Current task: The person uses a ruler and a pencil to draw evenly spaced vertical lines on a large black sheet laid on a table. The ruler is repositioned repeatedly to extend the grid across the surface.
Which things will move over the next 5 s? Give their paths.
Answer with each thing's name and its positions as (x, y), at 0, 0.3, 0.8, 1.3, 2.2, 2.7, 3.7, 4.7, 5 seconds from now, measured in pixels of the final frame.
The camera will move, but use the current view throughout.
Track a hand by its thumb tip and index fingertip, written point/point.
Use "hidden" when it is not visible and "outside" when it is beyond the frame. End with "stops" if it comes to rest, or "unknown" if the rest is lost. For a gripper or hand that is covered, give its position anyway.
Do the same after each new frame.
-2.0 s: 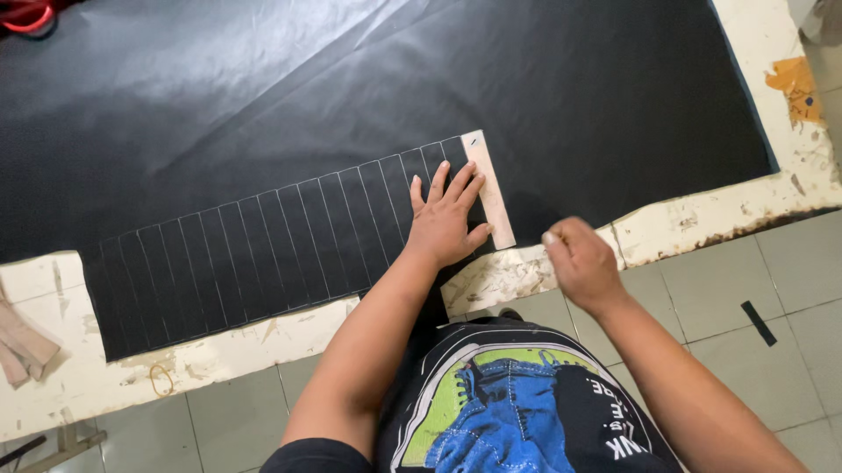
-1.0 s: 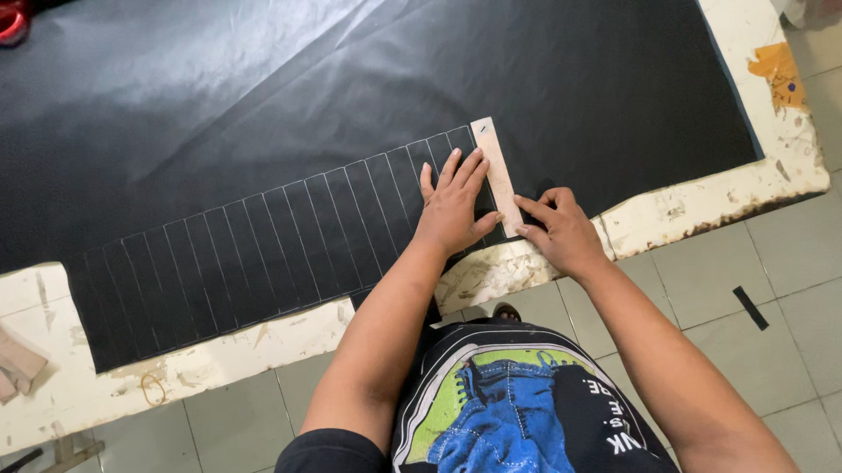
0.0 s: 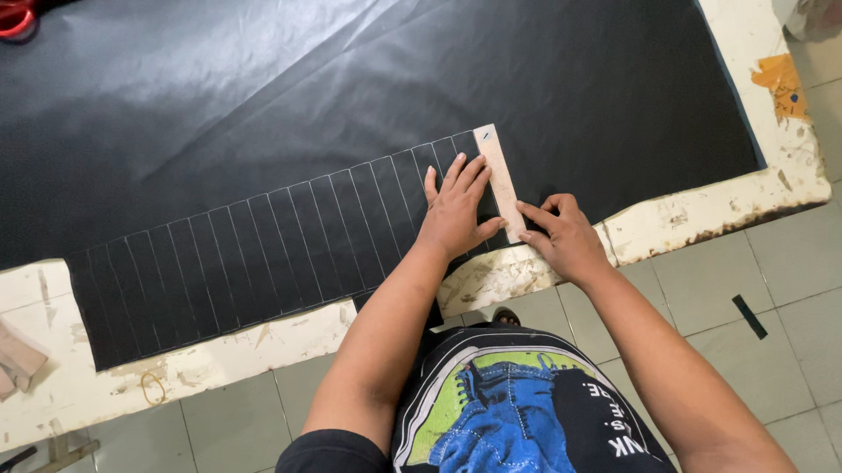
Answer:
pale pink ruler strip: (501, 184) (504, 176) (497, 181) (507, 169) (518, 126) (515, 138) (552, 123) (635, 18) (625, 50)
thin yellow pencil: hidden hidden hidden (526, 102) (518, 1) (534, 104) (626, 200) outside (757, 137)
left hand: (508, 224)/(491, 162) (511, 217)/(496, 153) (520, 214)/(503, 146) (524, 207)/(506, 136) (527, 180)/(508, 103) (527, 190)/(508, 114) (564, 184)/(541, 91) (641, 104)/outside (633, 110)/(589, 3)
right hand: (516, 234)/(514, 202) (516, 228)/(514, 195) (498, 224)/(495, 186) (507, 70)/(505, 84) outside (517, 83)/(519, 87) (629, 199)/(621, 194) (822, 110)/(792, 124) (738, 172)/(718, 111)

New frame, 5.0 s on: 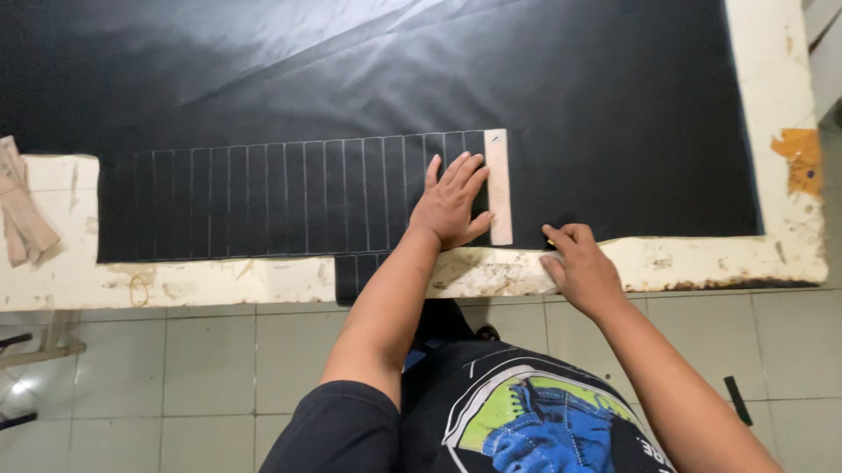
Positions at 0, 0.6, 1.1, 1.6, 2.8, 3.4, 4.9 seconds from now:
pale pink ruler strip: (499, 187) (543, 146) (533, 161) (528, 167) (516, 180) (512, 186) (509, 199)
thin yellow pencil: (551, 242) (575, 176) hidden hidden hidden (535, 121) (521, 194)
left hand: (495, 214)/(489, 161) (536, 183)/(527, 124) (525, 195)/(523, 146) (518, 200)/(519, 154) (510, 211)/(511, 168) (508, 216)/(510, 181) (504, 225)/(508, 196)
right hand: (538, 255)/(541, 224) (565, 203)/(566, 163) (545, 213)/(542, 169) (536, 215)/(539, 168) (525, 225)/(525, 182) (524, 109)/(520, 117) (520, 189)/(522, 188)

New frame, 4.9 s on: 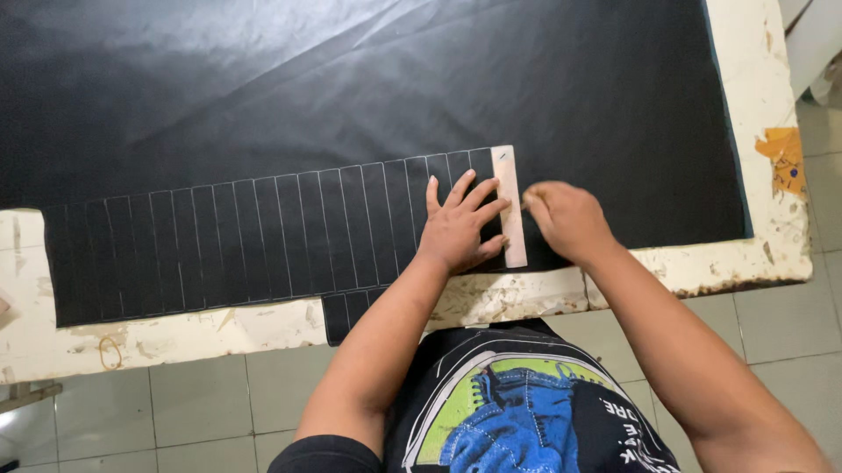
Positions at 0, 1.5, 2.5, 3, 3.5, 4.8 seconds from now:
pale pink ruler strip: (509, 206) (523, 197) (524, 196) (584, 216) (567, 184) (565, 177)
thin yellow pencil: (528, 201) (563, 268) (594, 209) (610, 179) (602, 200) hidden
left hand: (506, 241)/(508, 202) (516, 239)/(518, 194) (502, 221)/(502, 168) (514, 225)/(511, 178) (550, 238)/(549, 169) (556, 224)/(555, 161)
right hand: (526, 195)/(527, 193) (562, 274)/(560, 268) (546, 237)/(519, 218) (575, 180)/(585, 182) (579, 229)/(578, 172) (584, 226)/(578, 169)

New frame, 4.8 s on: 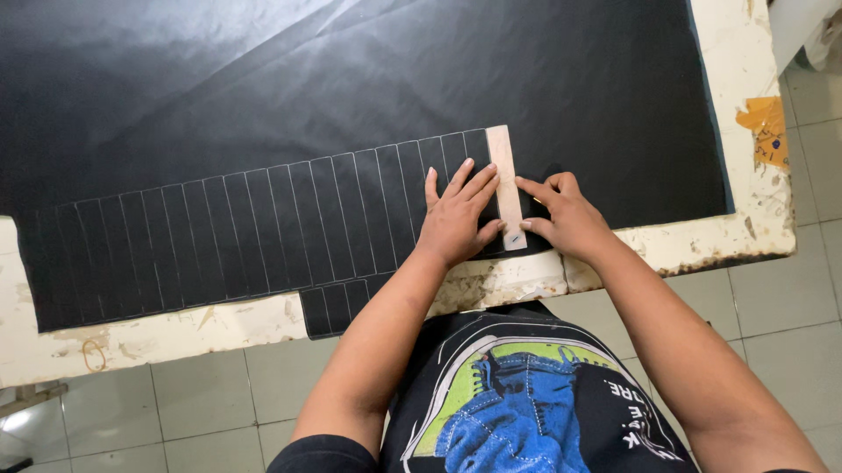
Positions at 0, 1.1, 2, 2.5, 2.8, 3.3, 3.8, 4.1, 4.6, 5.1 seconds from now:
thin yellow pencil: hidden (514, 106) (515, 113) (524, 129) (519, 133) (527, 183) (537, 247) (524, 177) (528, 200) (543, 254)
right hand: (523, 226)/(518, 180) (507, 93)/(501, 102) (512, 110)/(511, 110) (531, 127)/(524, 124) (521, 137)/(519, 133) (527, 187)/(527, 183) (539, 251)/(537, 246) (525, 171)/(524, 169) (531, 201)/(531, 199) (540, 257)/(538, 253)

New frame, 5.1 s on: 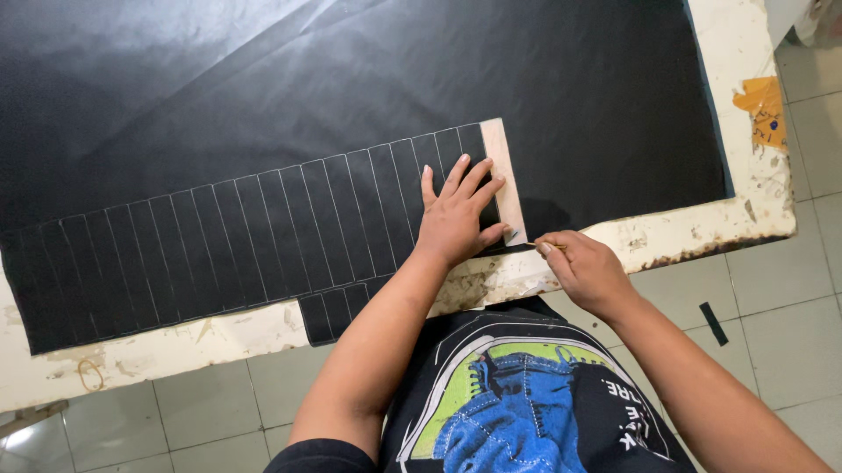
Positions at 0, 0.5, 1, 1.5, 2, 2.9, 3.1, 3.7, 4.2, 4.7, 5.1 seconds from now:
pale pink ruler strip: (504, 183) (504, 182) (532, 173) (536, 175) (536, 172) (534, 172) (533, 174) (538, 171) (542, 170) stops
thin yellow pencil: (546, 246) (543, 242) hidden hidden hidden hidden hidden (554, 91) stops
left hand: (508, 231)/(500, 181) (505, 230)/(500, 180) (530, 224)/(525, 165) (531, 224)/(526, 164) (532, 221)/(524, 162) (533, 221)/(526, 165) (532, 222)/(527, 165) (538, 219)/(536, 166) unknown
right hand: (543, 249)/(541, 244) (548, 246)/(546, 243) (551, 228)/(549, 189) (551, 237)/(551, 193) (551, 234)/(550, 189) (557, 236)/(548, 192) (557, 238)/(549, 195) (543, 81)/(536, 89) (540, 80)/(534, 89) (547, 81)/(545, 86) (554, 82)/(552, 85)

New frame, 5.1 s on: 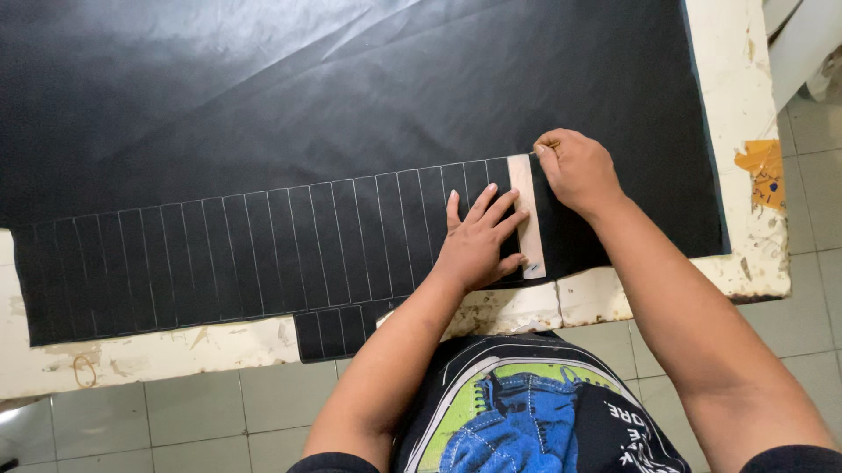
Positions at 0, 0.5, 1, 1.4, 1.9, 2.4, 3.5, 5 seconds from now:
pale pink ruler strip: (526, 217) (528, 217) (528, 219) (529, 221) (529, 223) (557, 217) (560, 216) hidden
thin yellow pencil: (539, 147) (554, 252) (559, 277) (567, 286) (553, 291) (596, 245) hidden (570, 139)
left hand: (524, 262)/(525, 213) (525, 262)/(526, 214) (524, 263)/(526, 216) (524, 266)/(527, 217) (525, 267)/(528, 219) (551, 263)/(548, 205) (554, 262)/(552, 203) unknown
right hand: (536, 142)/(535, 143) (552, 248)/(552, 244) (563, 284)/(561, 277) (564, 290)/(562, 284) (547, 295)/(546, 288) (589, 261)/(584, 233) (576, 271)/(573, 231) (564, 125)/(554, 129)

